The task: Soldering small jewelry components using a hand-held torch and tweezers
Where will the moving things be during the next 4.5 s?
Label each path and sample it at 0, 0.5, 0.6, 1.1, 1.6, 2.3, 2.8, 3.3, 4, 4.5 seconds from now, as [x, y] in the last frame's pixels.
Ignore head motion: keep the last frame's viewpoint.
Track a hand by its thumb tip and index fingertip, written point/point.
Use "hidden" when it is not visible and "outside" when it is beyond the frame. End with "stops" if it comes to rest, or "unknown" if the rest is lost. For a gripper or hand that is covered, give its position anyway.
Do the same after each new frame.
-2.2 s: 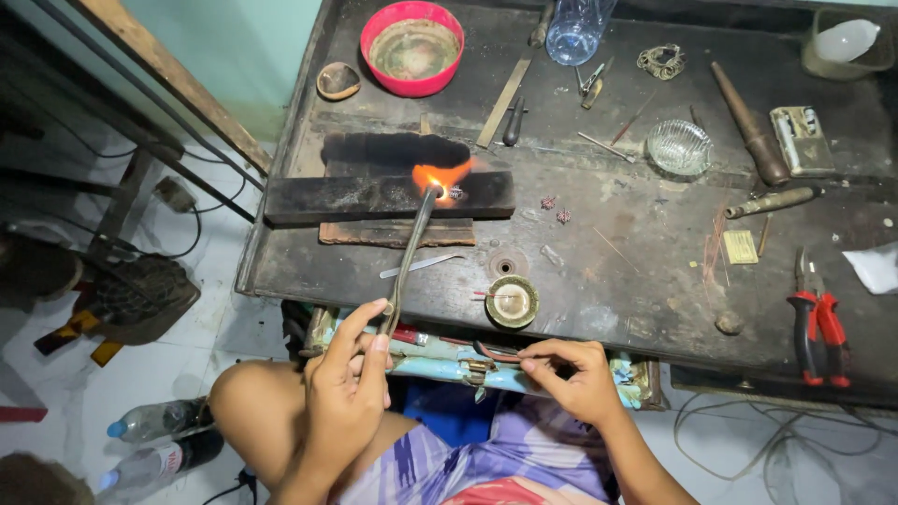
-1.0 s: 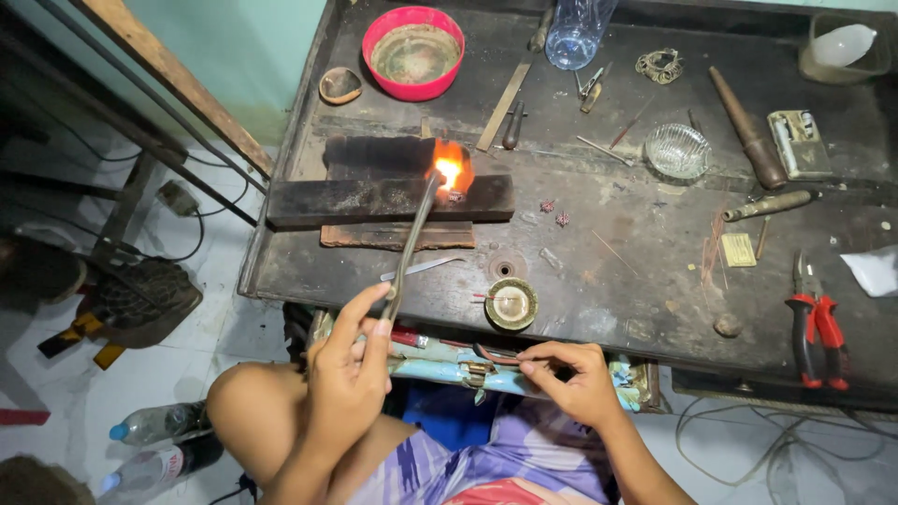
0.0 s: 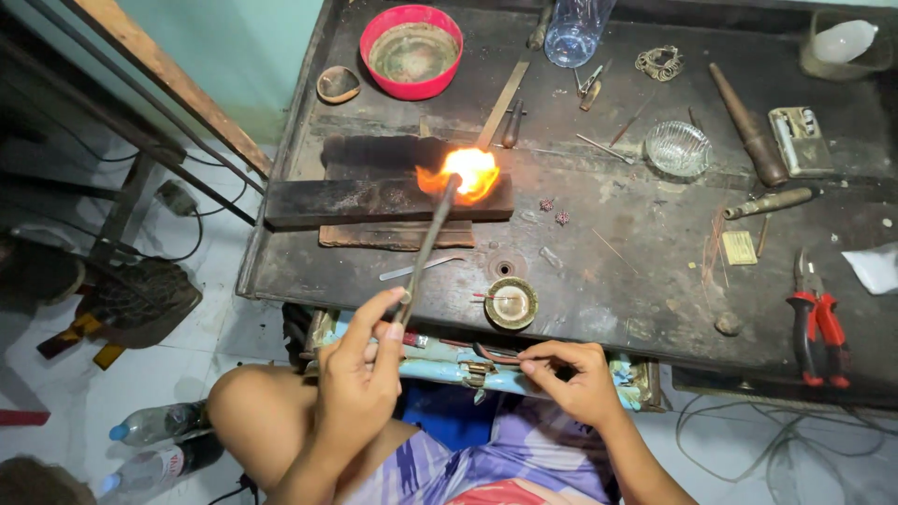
metal soldering torch: [422, 260] [429, 270] [429, 268] [399, 261] [412, 275] [400, 263] [411, 254] [426, 267] [413, 258] [463, 281]
left hand: [393, 331]/[399, 295] [399, 337]/[406, 301] [400, 332]/[406, 295] [374, 336]/[376, 297] [383, 351]/[387, 313] [376, 334]/[378, 295] [385, 328]/[387, 289] [395, 337]/[400, 303] [385, 329]/[391, 293] [424, 353]/[438, 318]

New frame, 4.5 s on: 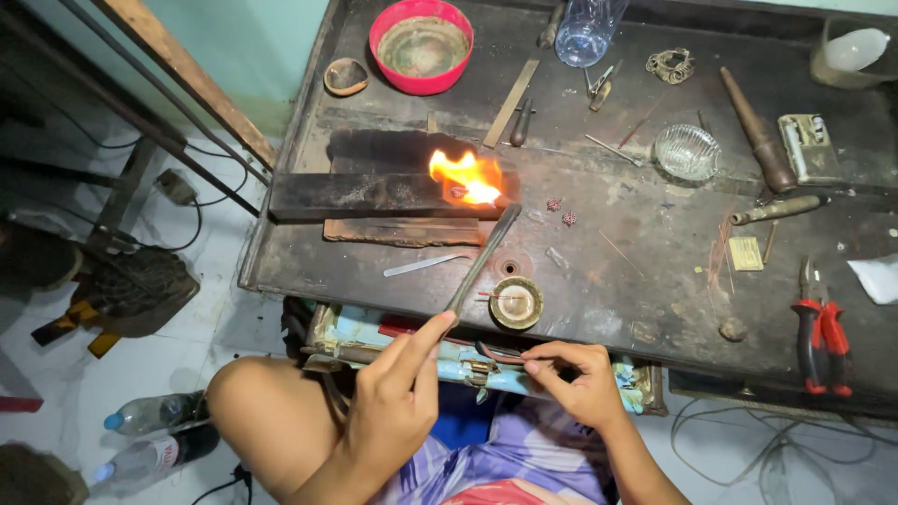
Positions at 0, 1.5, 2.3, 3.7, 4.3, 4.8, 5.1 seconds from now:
metal soldering torch: [473, 278] [445, 257] [440, 276] [390, 259] [425, 274] [433, 273] [470, 284]
left hand: [432, 349]/[447, 314] [408, 330]/[418, 295] [406, 353]/[414, 320] [379, 338]/[371, 303] [400, 348]/[398, 312] [408, 344]/[408, 310] [429, 354]/[446, 321]

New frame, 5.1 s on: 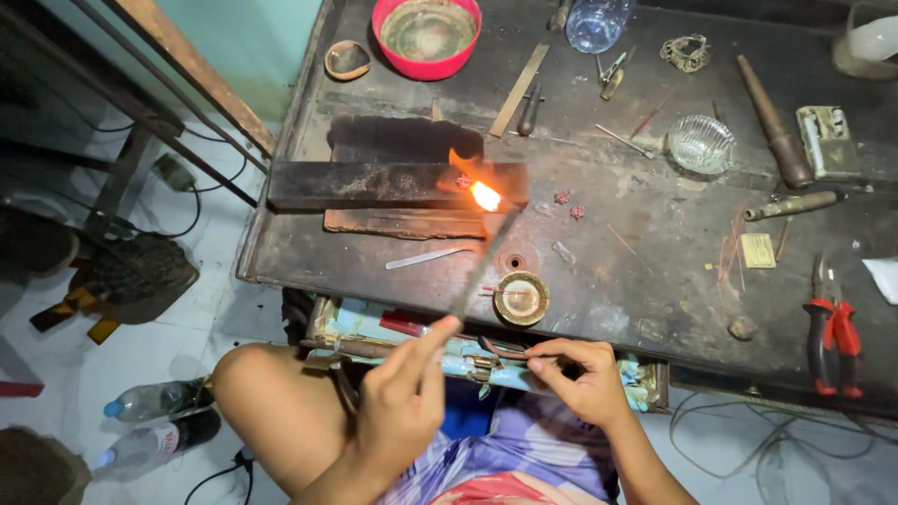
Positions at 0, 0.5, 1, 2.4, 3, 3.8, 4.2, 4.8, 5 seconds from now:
metal soldering torch: [476, 281] [421, 258] [358, 268] [351, 261] [350, 260] [352, 260] [355, 262] stops
left hand: [433, 353]/[451, 320] [399, 336]/[398, 300] [353, 329]/[340, 294] [352, 316]/[340, 285] [344, 315]/[332, 283] [347, 316]/[335, 278] [348, 315]/[337, 280] stops

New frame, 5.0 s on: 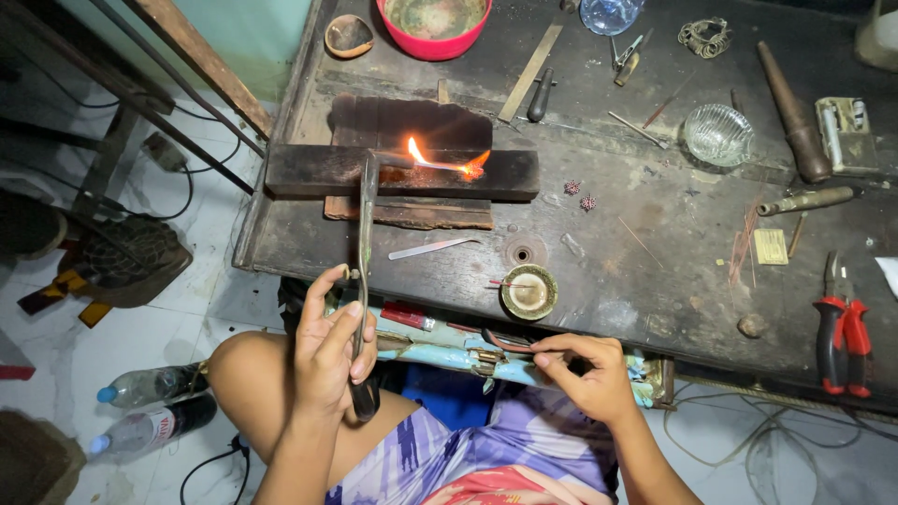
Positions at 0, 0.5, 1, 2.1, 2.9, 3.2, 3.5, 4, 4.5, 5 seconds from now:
metal soldering torch: [365, 252] [355, 252] [362, 250] [371, 250] [490, 274] [511, 281] stops
left hand: [356, 307]/[346, 270] [348, 307]/[336, 269] [354, 305]/[344, 268] [363, 302]/[352, 267] [449, 344]/[467, 316] [478, 356]/[504, 321] [476, 357]/[503, 322] [480, 355]/[507, 321] [490, 353]/[510, 320] [486, 351]/[507, 319]

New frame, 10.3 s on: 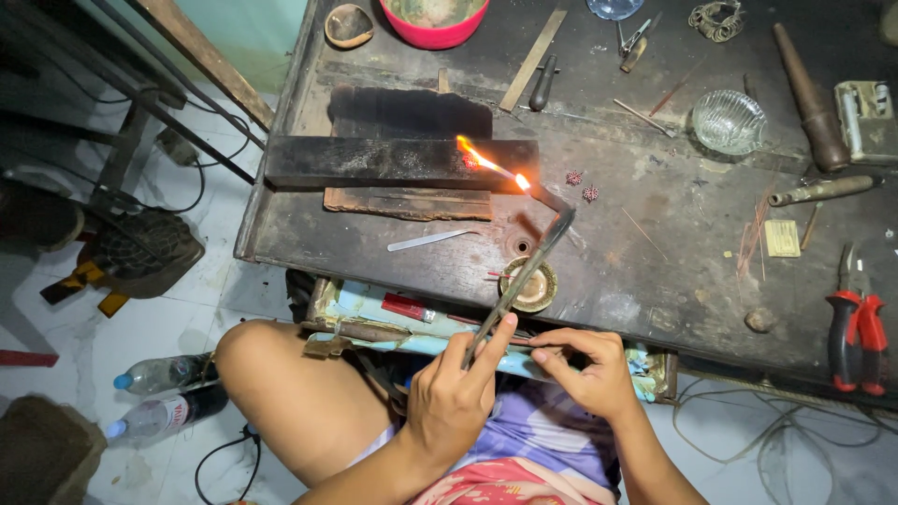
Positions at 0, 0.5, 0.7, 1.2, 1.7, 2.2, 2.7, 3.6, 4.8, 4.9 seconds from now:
metal soldering torch: [522, 278] [513, 272] [510, 269] [502, 264] [500, 263] [497, 260] [495, 258] [73, 227] hidden hidden
light blue workbench drawer: [487, 341] [487, 341] [487, 341] [487, 341] [487, 341] [487, 341] [487, 341] [488, 345] [491, 351] [488, 363]
left hand: [479, 347]/[510, 318] [478, 345]/[503, 314] [477, 346]/[501, 312] [475, 336]/[497, 303] [474, 333]/[495, 301] [475, 328]/[495, 297] [470, 329]/[491, 294] [118, 291]/[59, 259] [265, 161]/[265, 165] [267, 161]/[262, 179]
right hand: [535, 351]/[531, 345] [535, 352]/[532, 344] [536, 352]/[533, 345] [535, 352]/[533, 345] [536, 351]/[532, 345] [535, 352]/[533, 345] [535, 352]/[533, 346] [506, 383]/[506, 350] [490, 397]/[493, 368] [487, 417]/[490, 390]

